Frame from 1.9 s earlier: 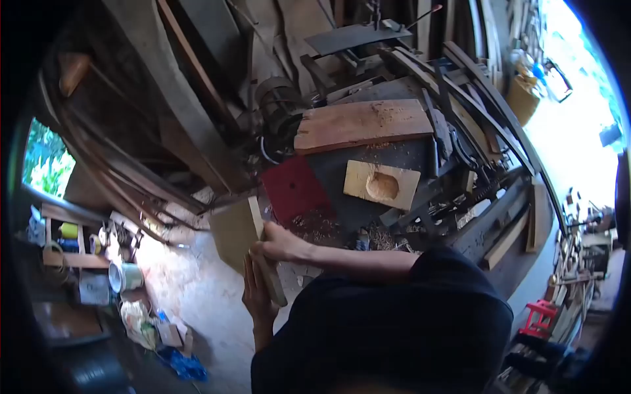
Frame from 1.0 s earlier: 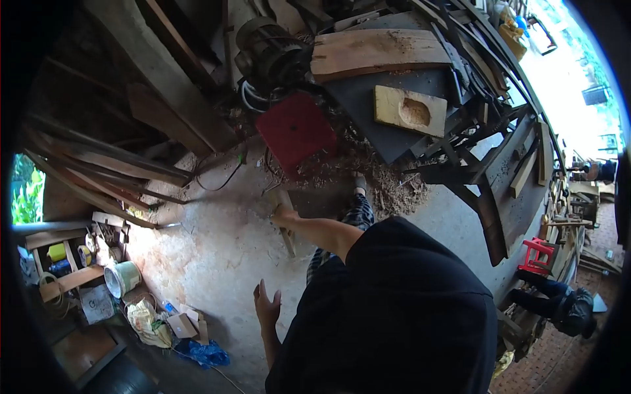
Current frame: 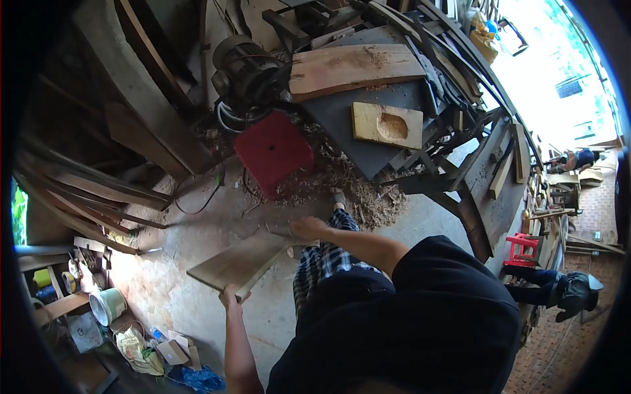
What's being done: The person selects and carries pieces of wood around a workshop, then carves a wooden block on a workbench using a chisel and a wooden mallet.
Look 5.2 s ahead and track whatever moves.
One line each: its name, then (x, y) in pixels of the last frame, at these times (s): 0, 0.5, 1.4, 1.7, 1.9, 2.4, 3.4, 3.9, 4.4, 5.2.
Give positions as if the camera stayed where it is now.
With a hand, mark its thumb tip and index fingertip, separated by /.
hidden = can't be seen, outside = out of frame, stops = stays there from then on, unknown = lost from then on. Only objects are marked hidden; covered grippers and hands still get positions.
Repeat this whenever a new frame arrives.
short pale wooden board: (242, 262) (226, 283) (171, 203) (181, 168) (173, 151) (178, 95) (168, 100) stops
left hand: (232, 282)/(233, 284) (223, 303)/(223, 303) (142, 223)/(140, 219) (137, 176)/(143, 165) (129, 146)/(140, 138) (106, 64)/(109, 55) (111, 5)/outside (110, 6)/(113, 3) (115, 0)/outside outside
right hand: (294, 230)/(295, 230) (332, 213)/(329, 214) (236, 153)/(238, 152) (196, 148)/(196, 119) (158, 133)/(152, 114) (160, 81)/(166, 76) (157, 65)/(156, 68) (158, 62)/(156, 61) (176, 60)/(177, 59) (215, 22)/(215, 24)

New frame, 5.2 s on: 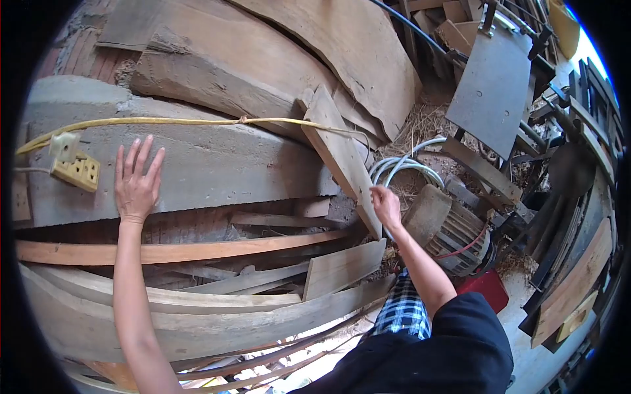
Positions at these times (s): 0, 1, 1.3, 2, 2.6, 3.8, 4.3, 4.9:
thick dusty wooden plank: (342, 158) (342, 158) (342, 158) (342, 158) (342, 158) (307, 209) (298, 232) (297, 247)
right hand: (376, 191)/(373, 188) (346, 106)/(332, 99) (342, 106)/(332, 98) (326, 84)/(328, 93) (314, 111)/(314, 113) (290, 241)/(284, 212) (281, 266)/(272, 239) unknown

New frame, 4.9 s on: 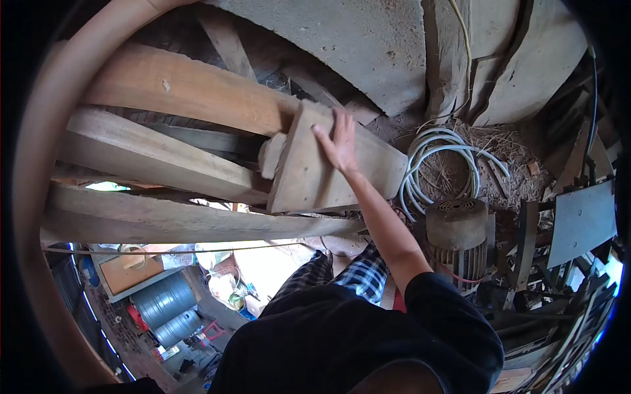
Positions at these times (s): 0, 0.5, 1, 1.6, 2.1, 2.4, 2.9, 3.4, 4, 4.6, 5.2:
thick dusty wooden plank: (342, 156) (332, 170) stops
wide knotty wooden board: (483, 87) (483, 87) (483, 87) (490, 71) (485, 87) (482, 91) (476, 95) (485, 94) (471, 101) (469, 92) (445, 119)
yellow electrical cable: (463, 34) (463, 34) (463, 34) (463, 34) (402, 0) (366, 11) (319, 65) (345, 48) (297, 107) (325, 91) (303, 108)

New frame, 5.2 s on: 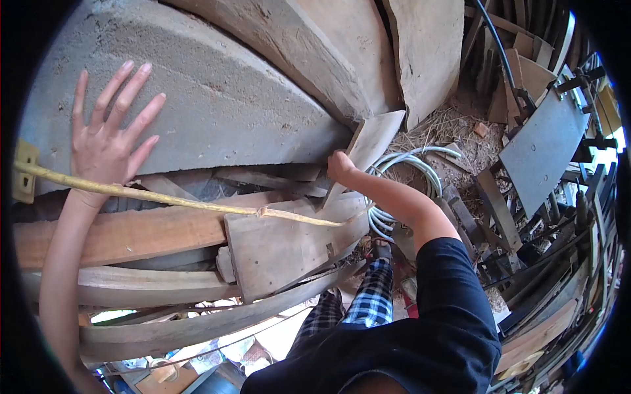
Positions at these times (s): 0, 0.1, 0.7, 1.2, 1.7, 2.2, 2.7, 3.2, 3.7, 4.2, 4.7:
wide knotty wooden board: (365, 150) (366, 149) (372, 147) (435, 163) (575, 265) outside outside outside outside outside (351, 379)
yellow electrical cable: (237, 210) (237, 202) (282, 102) (95, 50) (95, 50) (95, 50) hidden hidden hidden hidden hidden
left hand: (152, 140)/(164, 98) (151, 141)/(164, 98) (149, 150)/(149, 107) (147, 150)/(147, 109) (145, 153)/(144, 114) (343, 285)/(350, 266) (333, 341)/(344, 339) (324, 358)/(328, 350) (331, 385)/(332, 376) outside/(330, 384) (341, 379)/(342, 375)
right hand: (337, 174)/(338, 172) (338, 172)/(337, 170) (385, 133)/(384, 126) (447, 140)/(458, 128) unknown

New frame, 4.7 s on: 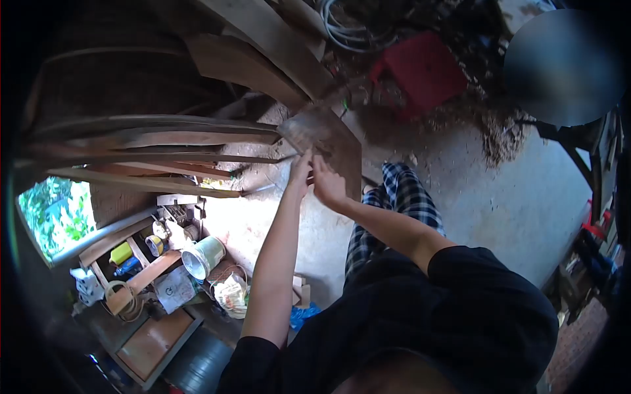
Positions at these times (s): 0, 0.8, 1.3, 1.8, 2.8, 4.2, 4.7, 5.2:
wide knotty wooden board: (325, 153) (311, 160) (288, 196) (287, 198) (252, 111) (231, 94) stops
left hand: (308, 149)/(310, 154) (299, 173)/(299, 170) (260, 230)/(261, 224) (255, 232)/(255, 226) (223, 107)/(223, 109) (232, 164)/(237, 157) (220, 150)/(222, 139) (204, 250)/(203, 248)
right hand: (319, 180)/(317, 158) (380, 182)/(379, 180) (317, 176)/(315, 169) (324, 157)/(327, 154) (416, 124)/(413, 119) (327, 94)/(329, 95) (215, 152)/(217, 149) (174, 235)/(181, 245)

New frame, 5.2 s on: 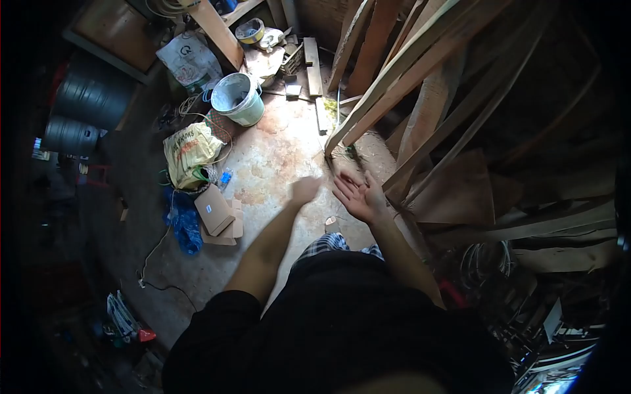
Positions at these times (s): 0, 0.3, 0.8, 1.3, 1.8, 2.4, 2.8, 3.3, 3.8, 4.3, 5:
thin wooden stick: hidden (396, 48) (396, 48) (396, 48) (396, 48) (401, 40) (365, 29) (349, 27) (379, 33) (405, 39) (414, 46)
left hand: (322, 188)/(323, 184) (257, 201)/(256, 198) (287, 143)/(284, 123) (302, 83)/(305, 86) (341, 57)/(345, 56) (417, 17)/(414, 14) (371, 8)/(378, 9) (350, 10)/(355, 7) (391, 25)/(384, 18) (412, 32)/(415, 28) (403, 49)/(405, 48)
right hand: (368, 171)/(345, 173) (381, 157)/(376, 160) (362, 123)/(355, 119) (351, 56)/(351, 50) outside/(473, 6) (444, 9)/(470, 1) (444, 5)/outside (443, 6)/outside (444, 7)/outside (442, 6)/outside (441, 3)/outside

